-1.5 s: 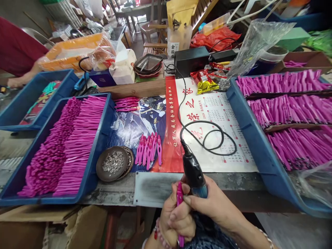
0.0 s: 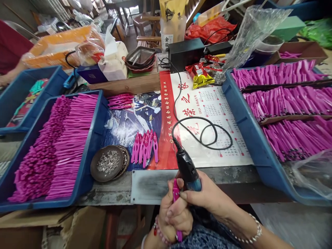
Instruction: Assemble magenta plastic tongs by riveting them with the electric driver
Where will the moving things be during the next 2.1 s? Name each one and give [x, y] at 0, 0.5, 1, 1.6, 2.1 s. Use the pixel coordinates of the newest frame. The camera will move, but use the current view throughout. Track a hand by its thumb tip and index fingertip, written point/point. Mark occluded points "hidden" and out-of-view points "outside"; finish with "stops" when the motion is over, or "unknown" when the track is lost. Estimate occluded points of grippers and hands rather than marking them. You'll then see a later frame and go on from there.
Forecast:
black and blue electric driver: [192, 182] [191, 181] [230, 183] [270, 210] [236, 208]
magenta plastic tongs: [176, 201] [178, 200] [187, 211] [211, 225] [212, 225]
left hand: [171, 181]/[180, 185] [171, 180]/[179, 197] [176, 184]/[194, 196] [219, 222]/[213, 221] [216, 209]/[214, 212]
right hand: [182, 196]/[180, 182] [181, 194]/[181, 182] [212, 184]/[206, 171] [243, 209]/[240, 201] [219, 210]/[212, 192]

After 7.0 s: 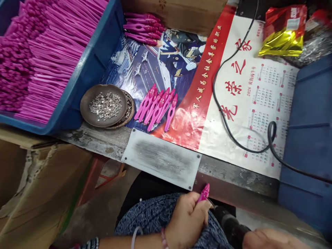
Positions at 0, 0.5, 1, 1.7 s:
black and blue electric driver: hidden hidden [289, 228] [306, 248]
magenta plastic tongs: [202, 199] [203, 198] [209, 207] [234, 225]
left hand: [211, 200]/[206, 217] [213, 201]/[208, 218] [214, 213]/[213, 203] [229, 225]/[232, 222]

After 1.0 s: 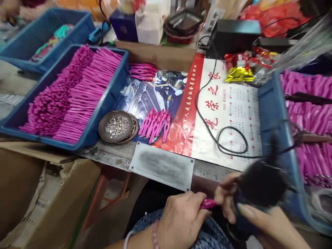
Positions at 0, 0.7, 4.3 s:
black and blue electric driver: [252, 201] [263, 213] [322, 148]
magenta plastic tongs: [205, 204] [219, 207] [197, 159]
left hand: [209, 207]/[210, 201] [215, 207]/[217, 206] [213, 157]/[197, 158]
right hand: [239, 204]/[225, 186] [259, 205]/[231, 185] [317, 142]/[329, 126]

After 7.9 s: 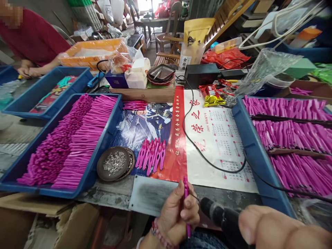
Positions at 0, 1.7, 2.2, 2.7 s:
magenta plastic tongs: [187, 202] [204, 234] outside outside
left hand: [184, 183]/[190, 190] [219, 238]/[205, 236] [216, 248]/[208, 247] [220, 236]/[215, 240]

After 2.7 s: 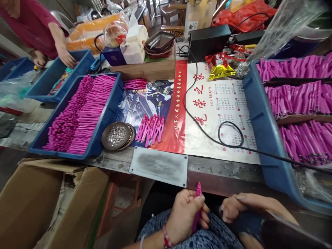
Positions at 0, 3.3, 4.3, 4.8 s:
black and blue electric driver: [257, 227] hidden hidden [224, 159]
magenta plastic tongs: [197, 205] [197, 194] [198, 195] [193, 201]
left hand: [206, 194]/[204, 200] [202, 197]/[201, 210] [204, 196]/[202, 211] [198, 197]/[209, 200]

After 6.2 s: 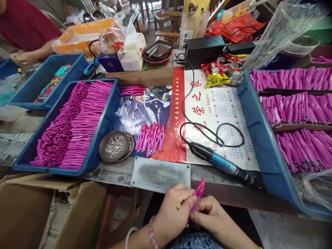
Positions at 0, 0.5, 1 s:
magenta plastic tongs: [196, 199] [193, 208] [190, 208]
left hand: [197, 195]/[190, 211] [193, 203]/[184, 218] [192, 202]/[195, 209]
right hand: [185, 212]/[201, 226] [185, 226]/[203, 234] [188, 226]/[191, 237]

